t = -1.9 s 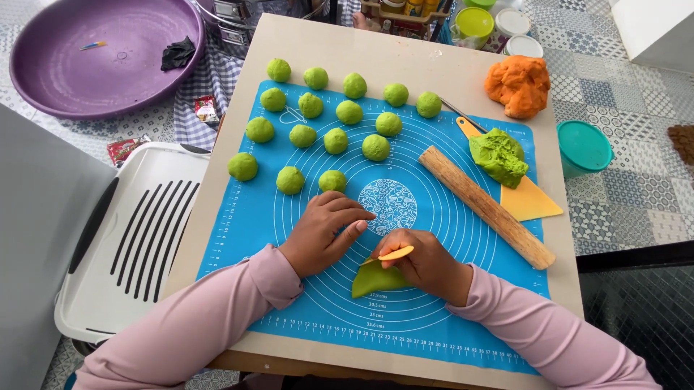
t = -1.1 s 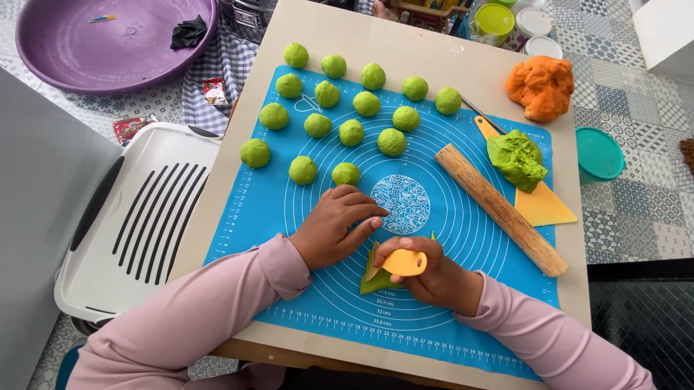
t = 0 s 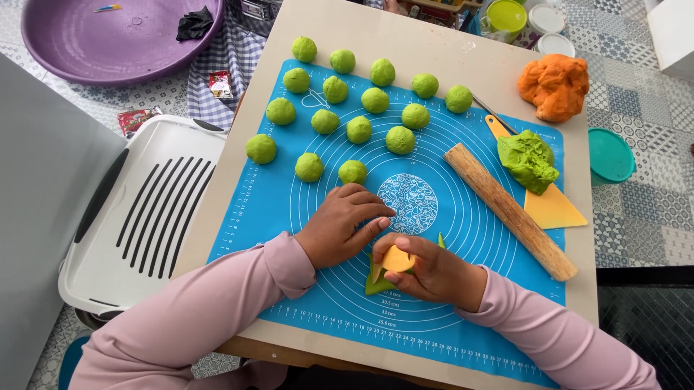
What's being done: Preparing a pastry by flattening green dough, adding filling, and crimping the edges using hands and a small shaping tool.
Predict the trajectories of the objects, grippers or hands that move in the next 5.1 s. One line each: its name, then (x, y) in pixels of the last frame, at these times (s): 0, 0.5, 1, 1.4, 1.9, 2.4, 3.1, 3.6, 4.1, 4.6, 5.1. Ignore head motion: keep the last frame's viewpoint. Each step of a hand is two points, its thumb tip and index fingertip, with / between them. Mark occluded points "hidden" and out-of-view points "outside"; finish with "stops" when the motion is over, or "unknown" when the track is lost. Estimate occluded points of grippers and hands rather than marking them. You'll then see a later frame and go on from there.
small yellow plastic spatula: (393, 261) (387, 269) (393, 280) (389, 289) (419, 226) (459, 220) (472, 230) stops
thin green dough trimming: (440, 241) (440, 241) (440, 241) (440, 241) (440, 241) (440, 241) (403, 245) (400, 234) hidden hidden hidden
thin green dough trimming: hidden hidden (368, 271) (368, 271) (368, 271) (371, 275) (381, 244) hidden hidden hidden hidden
left hand: (388, 219)/(392, 217) (387, 220)/(392, 217) (388, 218)/(392, 216) (388, 219)/(392, 217) (369, 219)/(378, 217) (371, 295)/(378, 252) (378, 249)/(383, 241) (393, 230)/(399, 228) (394, 246)/(407, 210) (392, 243)/(406, 211) (390, 240)/(401, 210)
right hand: (392, 274)/(395, 243) (379, 279)/(382, 259) (389, 290)/(394, 267) (381, 297)/(384, 280) (414, 235)/(441, 210) (462, 223)/(449, 193) (408, 249)/(413, 247) (399, 239)/(406, 220) (532, 156)/(526, 131) (516, 154)/(516, 127) (502, 123)/(507, 121)

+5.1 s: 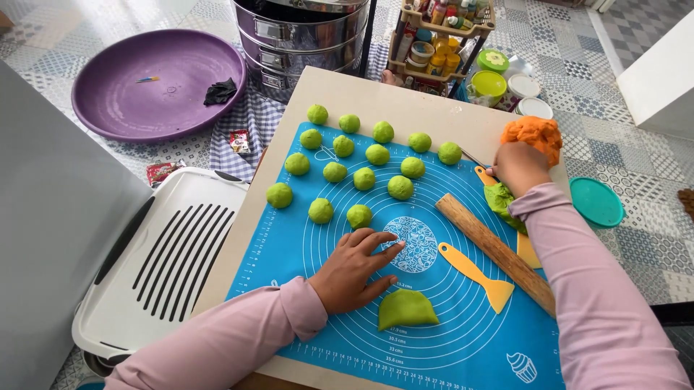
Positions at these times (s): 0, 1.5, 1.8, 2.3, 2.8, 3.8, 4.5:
thin metal rod: (475, 160) (384, 315) (379, 315) (373, 312) (370, 304) (369, 309) (383, 303)
left hand: (396, 276)/(405, 249) (389, 357)/(385, 353) (388, 351)/(377, 357) (376, 343)/(364, 356) (374, 345)/(361, 349) (391, 362)/(371, 355) (372, 334)/(366, 333)
right hand: (492, 173)/(497, 172) (383, 295)/(381, 295) (379, 303)/(383, 295) (369, 298)/(378, 284) (378, 278)/(378, 280) (364, 297)/(366, 285) (400, 287)/(403, 282)

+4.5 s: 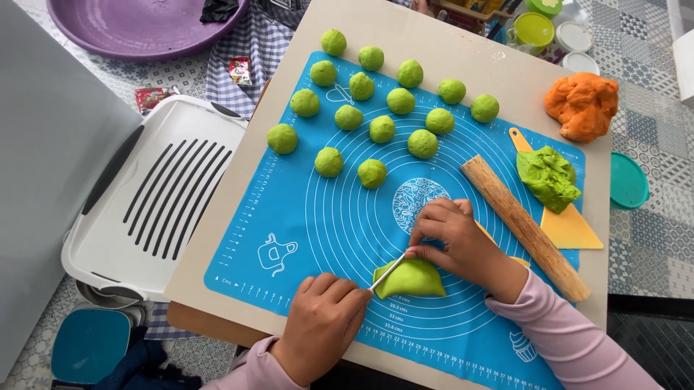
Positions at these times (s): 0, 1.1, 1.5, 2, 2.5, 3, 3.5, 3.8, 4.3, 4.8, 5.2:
thin metal rod: (389, 271) (381, 260) (395, 265) (393, 263) (394, 250) (412, 260) (413, 253) (415, 247) (435, 242) (433, 273) (436, 271)
left hand: (371, 299)/(365, 298) (364, 288)/(358, 279) (361, 286)/(364, 266) (378, 311)/(368, 261) (390, 297)/(362, 236) (406, 315)/(392, 239) (410, 324)/(392, 231) (406, 315)/(394, 216) (417, 304)/(422, 218) (405, 307)/(432, 237) (408, 314)/(436, 233)
right hand: (407, 253)/(411, 248) (402, 233)/(411, 235) (420, 257)/(434, 258) (416, 253)/(434, 257) (419, 256)/(426, 242) (440, 272)/(444, 270) (444, 258)/(450, 256) (451, 262)/(446, 244) (462, 265)/(461, 260) (444, 306)/(449, 314) (448, 299)/(464, 308)

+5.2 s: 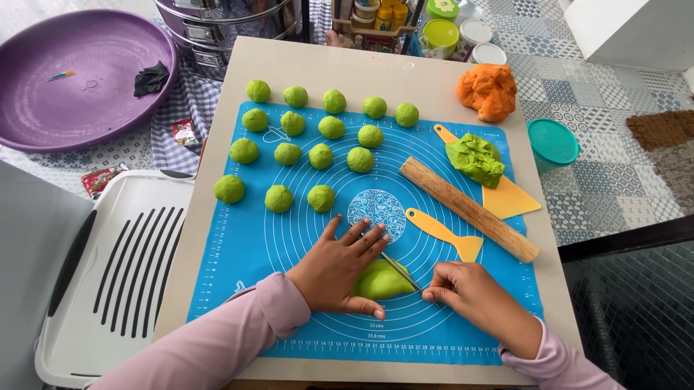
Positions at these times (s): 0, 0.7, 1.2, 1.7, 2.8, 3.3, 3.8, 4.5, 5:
thin metal rod: (401, 272) (405, 264) (403, 279) (408, 283) (409, 278) (414, 267) (407, 275) (400, 270) (399, 255)
left hand: (382, 319)/(392, 237) (387, 311)/(401, 223) (378, 317)/(410, 241) (392, 312)/(413, 237) (386, 322)/(405, 241) (395, 305)/(410, 230) (387, 309)/(401, 237) (384, 333)/(382, 250) (389, 313)/(380, 232)
right hand: (421, 294)/(436, 298) (422, 292)/(431, 291) (416, 312)/(418, 320) (420, 311)/(431, 317) (425, 308)/(429, 313) (439, 292)/(442, 293) (426, 314)/(431, 317) (429, 286)/(434, 285) (433, 262)/(432, 261)

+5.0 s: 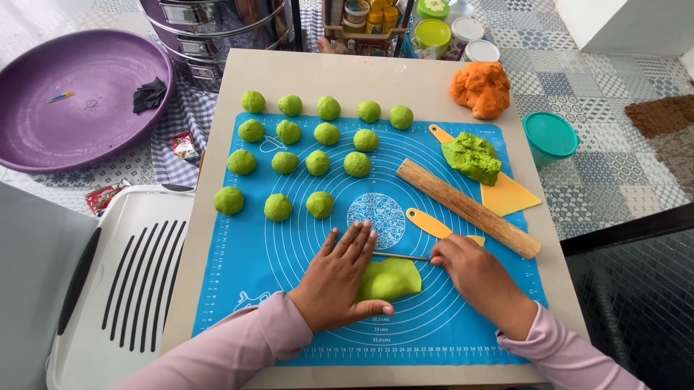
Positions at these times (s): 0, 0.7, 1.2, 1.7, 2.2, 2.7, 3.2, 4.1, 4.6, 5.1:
thin metal rod: (400, 256) (386, 260) (376, 246) (367, 248) (372, 269) (369, 266) (366, 266) (368, 271) (370, 265) (372, 266)
left hand: (392, 314)/(380, 233) (381, 344)/(361, 252) (378, 300)/(356, 224) (350, 263)/(352, 258) (354, 291)/(346, 293) (346, 282)/(340, 291) (340, 281)/(336, 286) (337, 285)/(337, 285) (340, 277)/(338, 279) (337, 271)/(336, 272)
right hand: (434, 261)/(433, 260) (421, 251)/(424, 252) (404, 234)/(405, 239) (403, 226)/(401, 227) (390, 246)/(397, 243) (384, 243)/(396, 238) (382, 246)/(392, 242) (390, 250)/(409, 251) (393, 251)/(401, 246) (400, 251)/(407, 252)

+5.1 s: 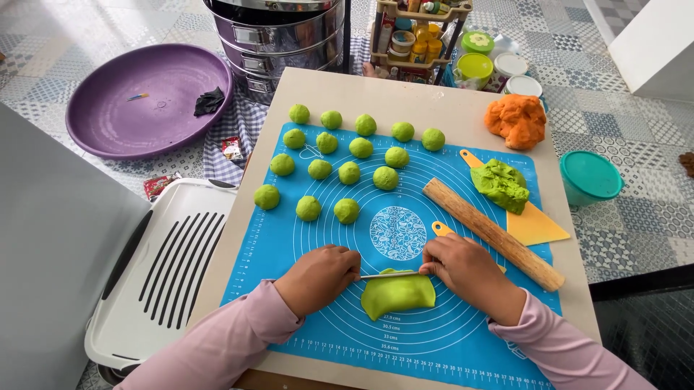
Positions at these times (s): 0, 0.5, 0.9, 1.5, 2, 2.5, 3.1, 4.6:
folded green dough pastry: (398, 294) (398, 294) (398, 294) (398, 294) (398, 294) (398, 294) (398, 294) (381, 293)
thin metal rod: (389, 275) (388, 270) (388, 275) (380, 287) (368, 285) (377, 279) (375, 262) (394, 261)
left hand: (356, 275)/(354, 276) (353, 276)/(352, 277) (355, 290)/(344, 296) (364, 327)/(349, 320) (346, 306)/(330, 304) (343, 295)/(334, 297) (340, 268)/(333, 274) (354, 256)/(351, 254)
right hand: (418, 265)/(425, 267) (417, 262)/(421, 261) (414, 257)/(417, 256) (393, 262)/(400, 257) (388, 250)/(401, 251) (400, 260)/(413, 260) (400, 252)/(408, 248) (396, 316)/(379, 294)

